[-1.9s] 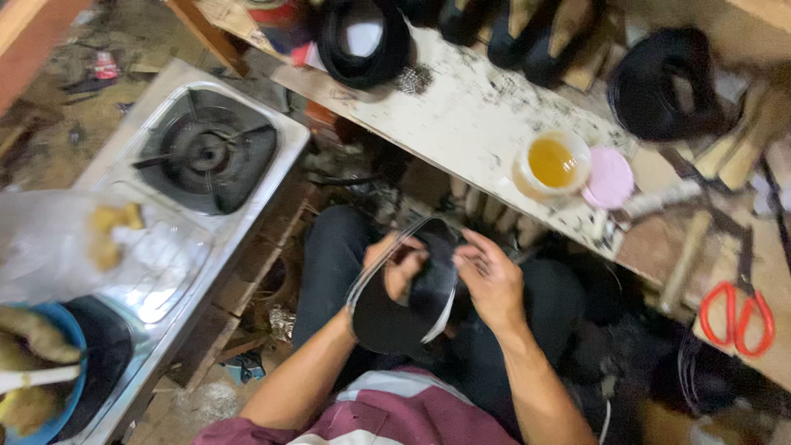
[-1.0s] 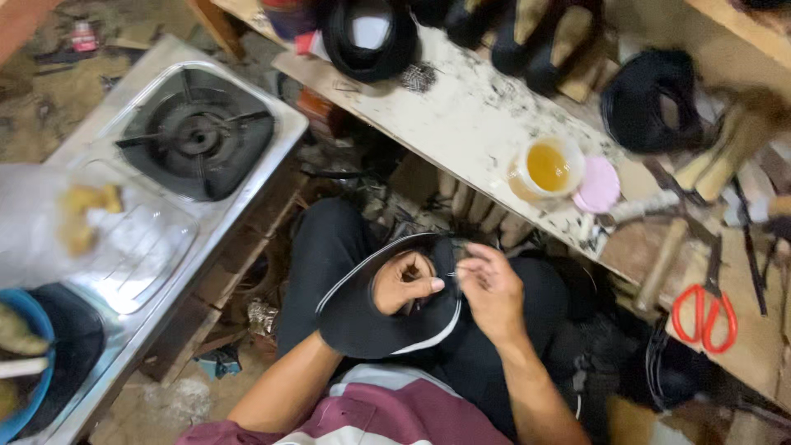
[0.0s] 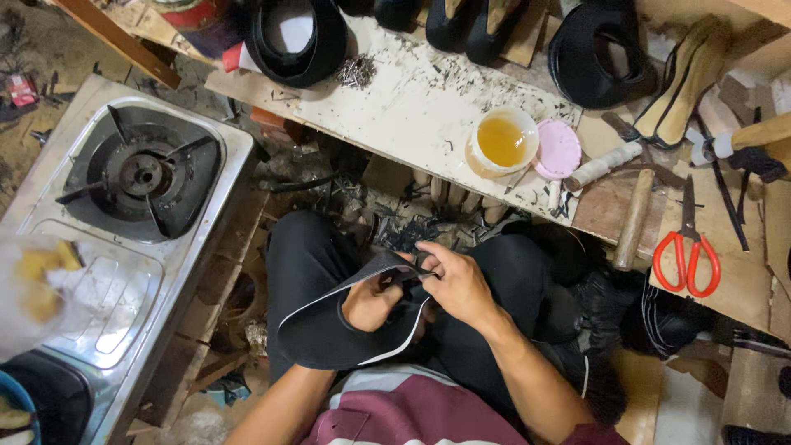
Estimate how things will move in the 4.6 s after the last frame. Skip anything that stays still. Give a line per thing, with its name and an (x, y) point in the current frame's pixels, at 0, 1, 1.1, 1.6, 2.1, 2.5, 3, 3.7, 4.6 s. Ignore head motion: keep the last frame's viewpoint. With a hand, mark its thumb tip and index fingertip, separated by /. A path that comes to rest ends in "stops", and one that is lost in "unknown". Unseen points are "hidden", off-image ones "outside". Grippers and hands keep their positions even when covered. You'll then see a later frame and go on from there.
black shoe upper with white edge: (352, 315) (350, 247) (360, 247) (382, 264) (376, 269) (376, 282) (366, 279) (425, 268) (359, 271)
left hand: (397, 292)/(404, 265) (384, 258)/(398, 226) (393, 255)/(407, 225) (403, 266)/(423, 239) (392, 264)/(406, 232) (396, 258)/(400, 228) (393, 246)/(398, 211) (386, 261)/(399, 227) (351, 246)/(335, 206)
right hand: (421, 278)/(418, 244) (467, 244)/(462, 221) (449, 270)/(427, 245) (452, 269)/(422, 260) (464, 278)/(432, 266) (482, 183)/(498, 143) (440, 270)/(429, 243) (429, 287)/(411, 271) (421, 284)/(406, 255)

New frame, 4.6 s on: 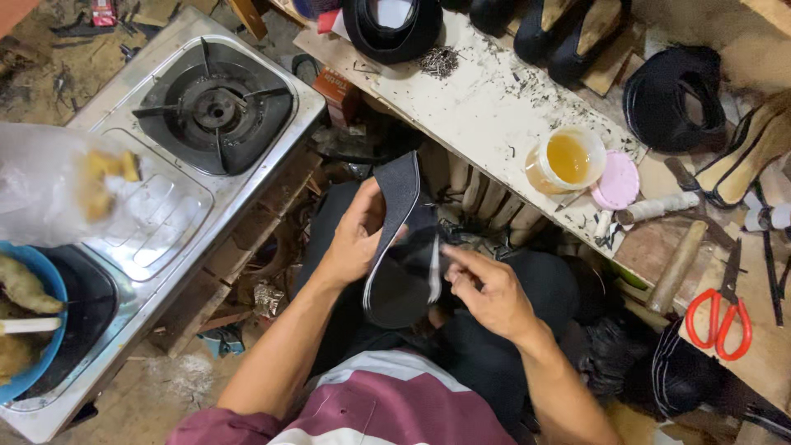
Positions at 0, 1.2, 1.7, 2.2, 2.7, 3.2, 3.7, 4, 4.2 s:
black shoe upper with white edge: (402, 247) (407, 293) (386, 318) (364, 271) (381, 250) (428, 269) (410, 252) (387, 237) (386, 227)
left hand: (399, 222)/(395, 180) (392, 285)/(381, 259) (390, 272)/(395, 263) (396, 245)/(401, 239) (415, 224)/(426, 230) (429, 237)/(438, 238) (410, 226)/(417, 226) (393, 220)/(407, 215) (385, 194)/(389, 206)
right hand: (454, 277)/(446, 246) (404, 315)/(436, 255) (461, 291)/(477, 256) (535, 185)/(563, 160) (460, 262)/(458, 230) (470, 257)/(448, 236) (457, 269)/(432, 247) (454, 261)/(429, 244) (480, 255)/(463, 235)

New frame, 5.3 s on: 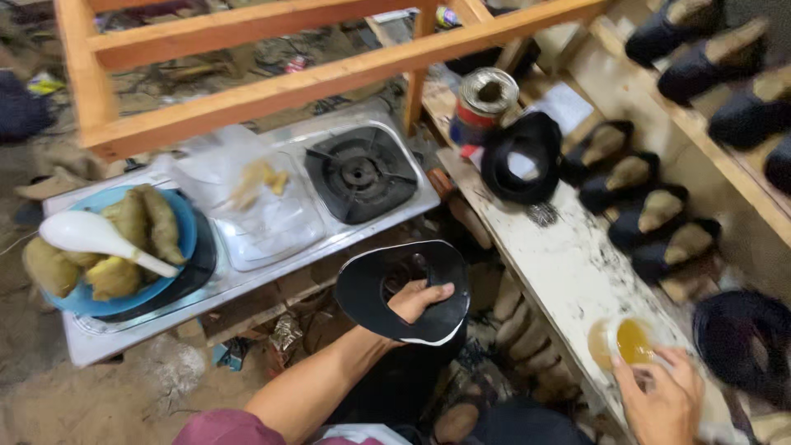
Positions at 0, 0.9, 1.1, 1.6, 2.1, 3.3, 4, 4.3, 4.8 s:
black shoe upper with white edge: (403, 292) (451, 356) (453, 342) (411, 331) (444, 371) (471, 360) (474, 364) (464, 348) (460, 357)
left hand: (451, 286)/(458, 294) (508, 314)/(512, 318) (477, 271)/(487, 269) (461, 283)/(467, 293) (498, 311)/(505, 321) (498, 330)/(501, 333) (505, 353)/(505, 371) (481, 344)/(458, 355) (489, 351)/(494, 369)
right hand: (613, 361)/(632, 365) (530, 384)/(513, 370) (593, 361)/(595, 341) (614, 360)/(628, 365) (522, 391)/(513, 365) (534, 386)/(526, 353) (538, 383)/(552, 355) (608, 367)/(626, 366) (527, 409)/(518, 376)

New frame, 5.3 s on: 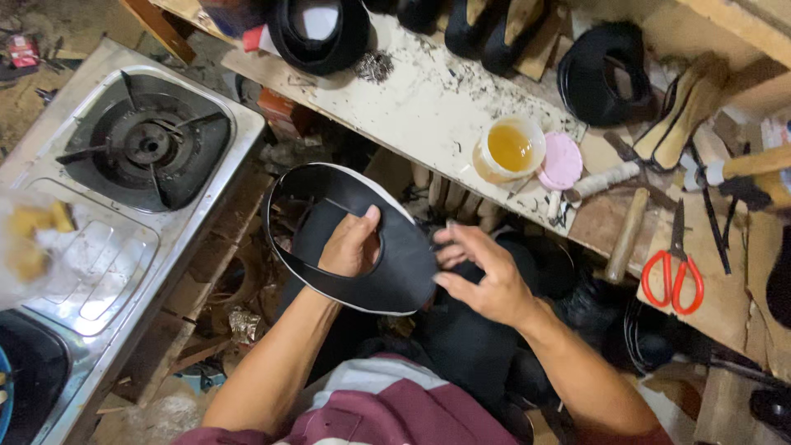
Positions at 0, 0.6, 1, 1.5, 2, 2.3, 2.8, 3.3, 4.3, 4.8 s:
black shoe upper with white edge: (353, 241) (345, 245) (359, 247) (348, 241) (334, 272) (347, 271) (367, 285) (369, 282) (375, 265) (387, 266)
left hand: (372, 212)/(392, 219) (390, 250)/(399, 264) (402, 257)/(418, 261) (392, 250)/(410, 253) (359, 218)/(358, 195) (371, 229)/(367, 201) (395, 246)/(408, 236) (397, 242)/(405, 229) (391, 239)/(404, 256) (408, 245)/(422, 268)
right hand: (440, 280)/(446, 228) (501, 172)/(516, 158) (446, 277)/(430, 259) (458, 269)/(438, 264) (508, 191)/(511, 167) (501, 185)/(514, 168) (435, 247)/(416, 224) (445, 249)/(425, 235) (478, 220)/(483, 218) (456, 261)/(435, 246)

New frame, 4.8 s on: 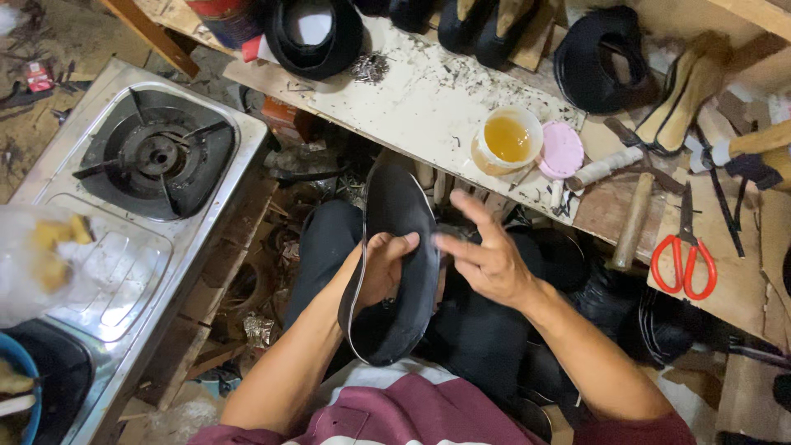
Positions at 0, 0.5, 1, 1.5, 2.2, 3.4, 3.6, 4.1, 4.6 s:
black shoe upper with white edge: (391, 262) (390, 258) (386, 242) (396, 247) (394, 251) (578, 297) (559, 277) (548, 264) hidden
left hand: (410, 240)/(425, 263) (416, 248)/(419, 259) (410, 242)/(424, 241) (426, 252)/(431, 269) (419, 242)/(422, 241) (487, 326)/(495, 316) (487, 326)/(496, 315) (501, 336)/(511, 324) (533, 372)/(539, 360)
right hand: (459, 254)/(437, 239) (444, 265)/(439, 242) (449, 275)/(428, 265) (456, 264)/(439, 259) (418, 329)/(473, 278) (623, 281)/(638, 280) (622, 253)/(613, 257) (601, 267)/(578, 269) (550, 327)/(555, 316)

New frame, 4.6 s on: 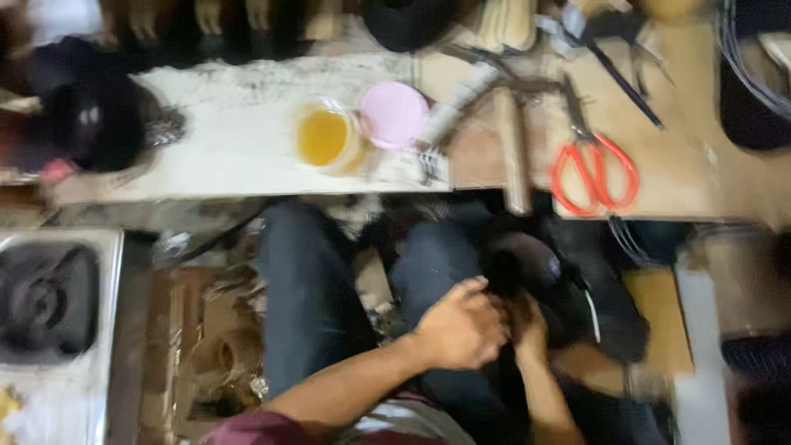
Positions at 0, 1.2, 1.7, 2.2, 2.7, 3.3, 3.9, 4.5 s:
black shoe upper with white edge: (94, 117) (94, 117) (94, 117) (95, 123) (221, 305) (282, 311) (281, 327) (265, 326)
left hand: (494, 349)/(498, 333) (339, 316)/(339, 294) (173, 220)/(149, 194) (100, 170)/(108, 166) (247, 256)/(240, 248) (279, 266)/(273, 260) (315, 286)/(302, 287) (301, 280)/(287, 297)
right hand: (511, 285)/(517, 268) (318, 290)/(312, 261) (340, 302)/(332, 279) (343, 289)/(336, 267) (305, 249)/(301, 221) (308, 252)/(299, 218) (330, 266)/(320, 241) (324, 267)/(314, 232)

